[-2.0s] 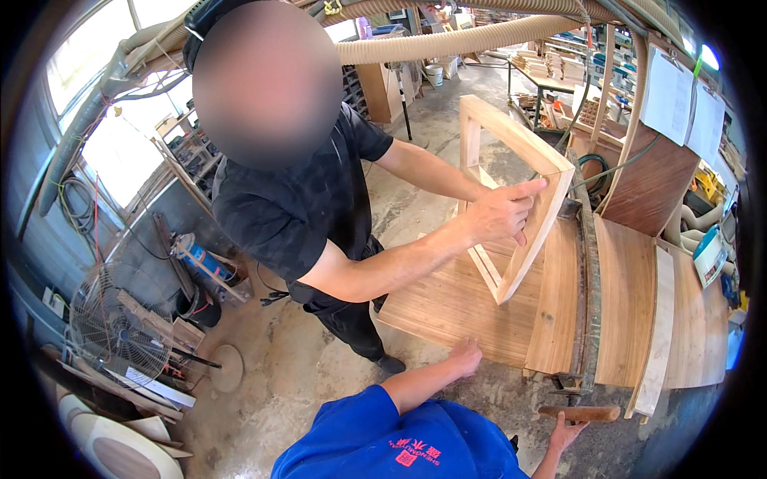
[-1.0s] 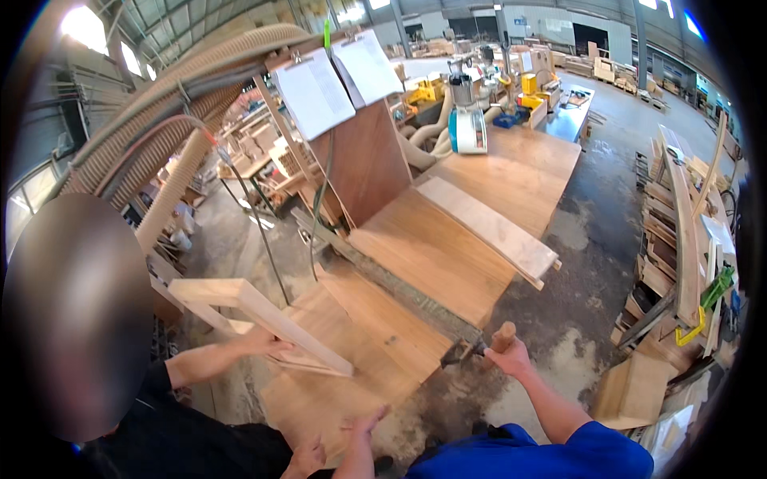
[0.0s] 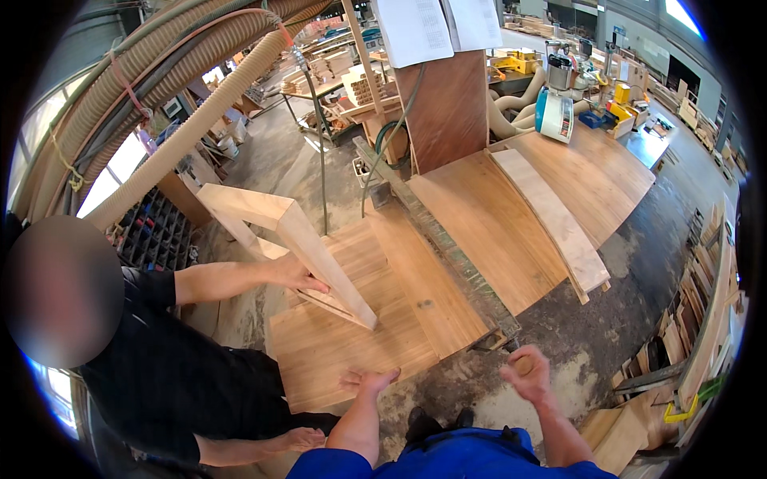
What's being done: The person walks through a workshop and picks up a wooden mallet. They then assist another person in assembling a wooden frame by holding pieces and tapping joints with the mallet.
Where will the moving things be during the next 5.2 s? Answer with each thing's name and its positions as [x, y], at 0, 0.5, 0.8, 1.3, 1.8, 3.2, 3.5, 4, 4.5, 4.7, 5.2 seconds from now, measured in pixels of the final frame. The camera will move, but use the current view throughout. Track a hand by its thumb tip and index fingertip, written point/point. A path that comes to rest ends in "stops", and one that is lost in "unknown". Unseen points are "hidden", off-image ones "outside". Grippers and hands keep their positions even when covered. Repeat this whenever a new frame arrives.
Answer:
wooden clamp handle: [523, 363] [534, 341] [525, 353] stops
right hand: [500, 370]/[513, 359] [455, 409]/[455, 394] [492, 377]/[485, 382] [527, 352]/[534, 344] [527, 350]/[533, 342] [528, 350]/[533, 343] [528, 351]/[533, 342] [532, 343]/[541, 333] [546, 330]/[555, 318] [518, 361]/[525, 342] [457, 405]/[454, 393]

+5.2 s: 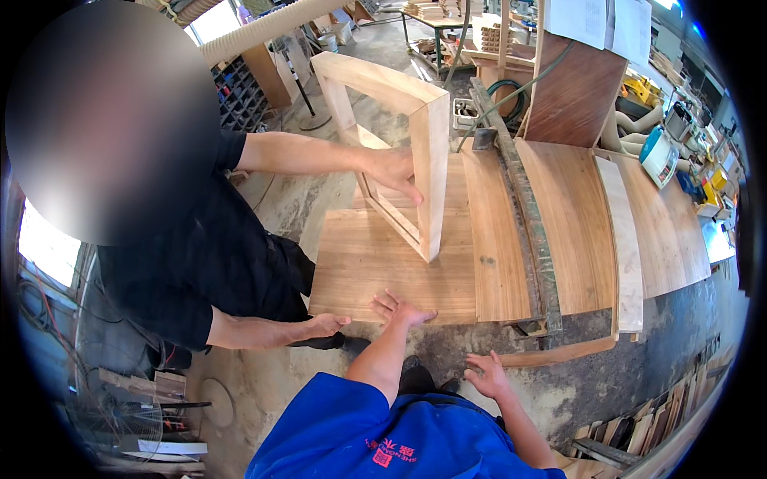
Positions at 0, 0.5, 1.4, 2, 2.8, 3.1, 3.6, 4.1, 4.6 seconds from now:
left hand: [435, 315]/[383, 291] [435, 316]/[384, 292] [435, 317]/[384, 292] [403, 255]/[393, 251] [436, 251]/[439, 259] [432, 308]/[399, 282] [434, 316]/[396, 283] [435, 315]/[396, 282] unknown
right hand: [467, 374]/[469, 361] [506, 363]/[491, 357] [548, 354]/[532, 349] [476, 287]/[476, 285] [445, 160]/[470, 121] [509, 275]/[527, 251] [528, 303]/[548, 274] unknown

